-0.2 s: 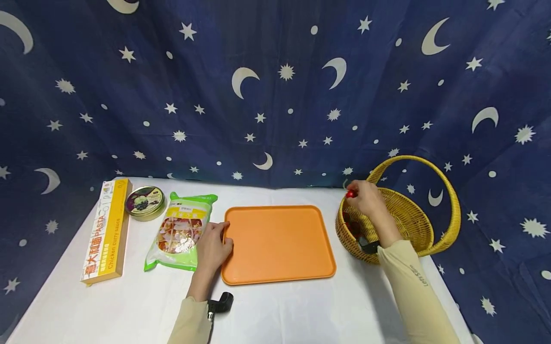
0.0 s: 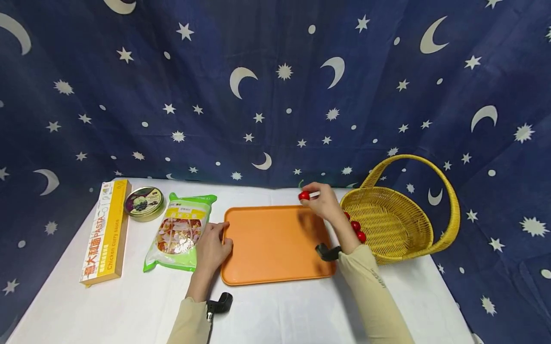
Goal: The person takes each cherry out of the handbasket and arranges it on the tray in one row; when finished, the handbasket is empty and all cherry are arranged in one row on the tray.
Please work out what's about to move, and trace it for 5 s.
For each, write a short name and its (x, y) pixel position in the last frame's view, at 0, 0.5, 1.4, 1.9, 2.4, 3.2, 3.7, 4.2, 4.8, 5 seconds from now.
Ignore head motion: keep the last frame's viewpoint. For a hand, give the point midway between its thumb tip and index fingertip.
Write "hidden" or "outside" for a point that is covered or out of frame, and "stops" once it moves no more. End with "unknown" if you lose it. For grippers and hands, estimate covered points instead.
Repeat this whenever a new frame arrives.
red cherry: (304, 196) (243, 221) (237, 220) stops
red cherry: (347, 216) (347, 216) (347, 216) (347, 216) (347, 216) (347, 187) (269, 209) (252, 217) stops
right hand: (304, 198) (243, 222) (245, 219) (326, 191) (350, 210) (343, 191) (271, 208) (251, 221) stops

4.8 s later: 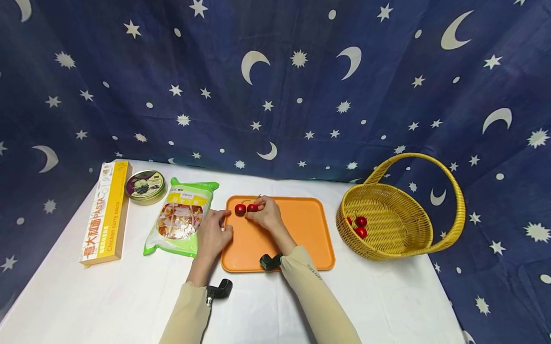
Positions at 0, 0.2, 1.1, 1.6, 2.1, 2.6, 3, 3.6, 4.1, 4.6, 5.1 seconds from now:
red cherry: (361, 221) (361, 221) (361, 221) (361, 221) (361, 221) (361, 221) (362, 220) (341, 183) (269, 209) (263, 209) (262, 209)
right hand: (251, 211) (251, 210) (252, 211) (255, 213) (294, 197) (362, 205) (364, 219) (339, 186) (271, 209) (263, 211) (264, 212)

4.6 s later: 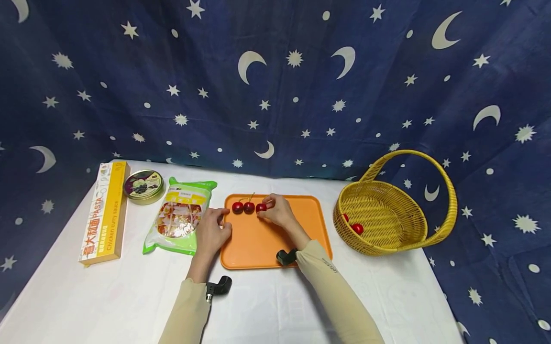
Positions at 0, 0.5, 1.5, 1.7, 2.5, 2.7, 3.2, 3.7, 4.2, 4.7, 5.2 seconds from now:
red cherry: (345, 218) (345, 218) hidden hidden (346, 213) (345, 206) (346, 183) (288, 202) (272, 208) stops
right hand: (261, 210) (262, 210) (326, 189) (348, 191) (348, 216) (348, 208) (345, 187) (288, 203) (273, 209) (271, 209) (298, 195)

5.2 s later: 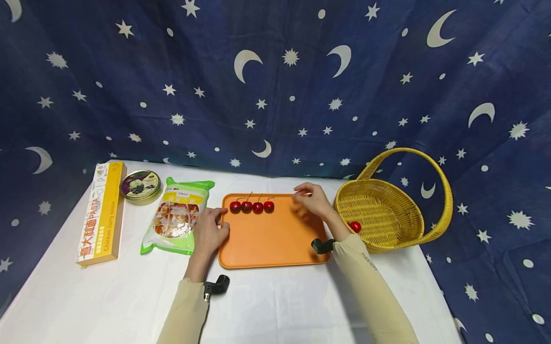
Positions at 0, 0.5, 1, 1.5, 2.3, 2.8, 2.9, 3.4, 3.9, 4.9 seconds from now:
red cherry: (355, 226) (355, 226) (356, 226) (355, 226) (359, 212) (365, 204) (365, 204) (363, 206) (361, 206) (349, 197)
right hand: (296, 194) (352, 196) (357, 224) (357, 227) (362, 211) (364, 203) (364, 203) (365, 203) (360, 202) (350, 197)

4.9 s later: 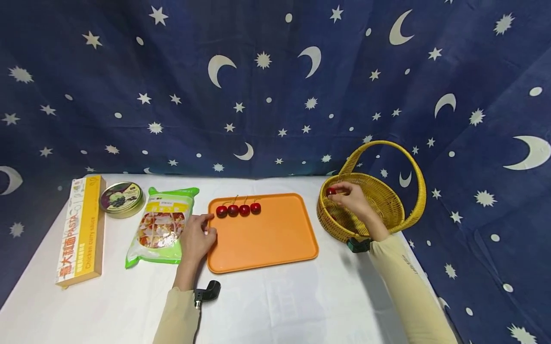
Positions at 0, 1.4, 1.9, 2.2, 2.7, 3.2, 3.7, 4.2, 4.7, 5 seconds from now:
red cherry: (331, 192) (266, 207) stops
right hand: (333, 192) (267, 208) (267, 209) (276, 202) (269, 204) (267, 209) (267, 210) (272, 202) (315, 183) (338, 208)

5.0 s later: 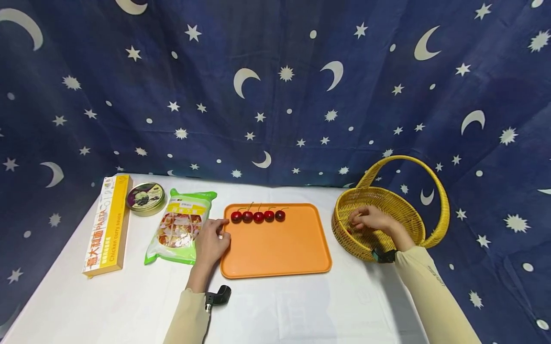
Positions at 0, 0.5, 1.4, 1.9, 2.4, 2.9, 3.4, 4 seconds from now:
red cherry: hidden (356, 235) (345, 217) (321, 199) (292, 215) (291, 215) (291, 216) hidden
right hand: (354, 221) (358, 242) (346, 219) (323, 200) (294, 215) stops

